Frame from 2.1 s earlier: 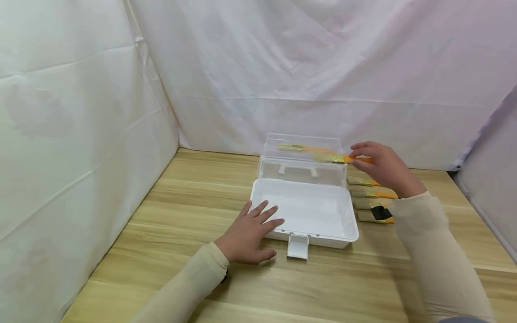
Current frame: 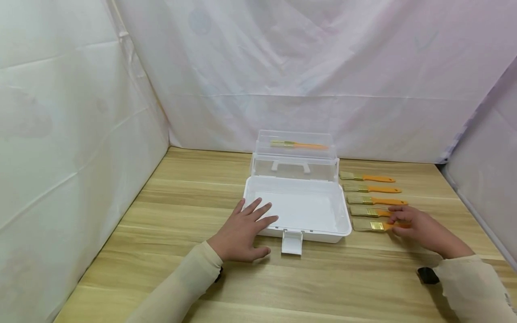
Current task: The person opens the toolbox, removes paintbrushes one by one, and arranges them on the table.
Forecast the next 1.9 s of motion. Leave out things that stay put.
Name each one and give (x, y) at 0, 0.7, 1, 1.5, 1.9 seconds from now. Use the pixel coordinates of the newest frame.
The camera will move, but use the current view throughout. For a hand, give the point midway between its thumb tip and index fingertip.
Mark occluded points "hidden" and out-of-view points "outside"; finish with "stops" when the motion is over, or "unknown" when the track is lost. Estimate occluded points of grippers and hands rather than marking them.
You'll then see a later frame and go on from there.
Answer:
right hand: (393, 230) (393, 231) (393, 227) (372, 188) (341, 154)

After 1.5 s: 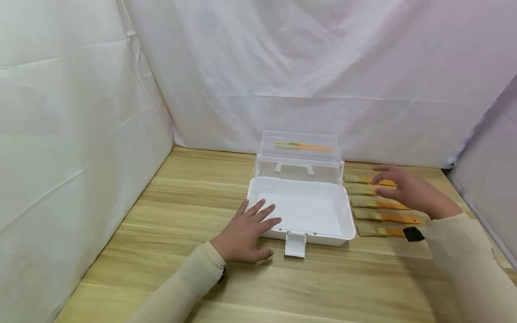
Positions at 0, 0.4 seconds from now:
right hand: (377, 192) (346, 157)

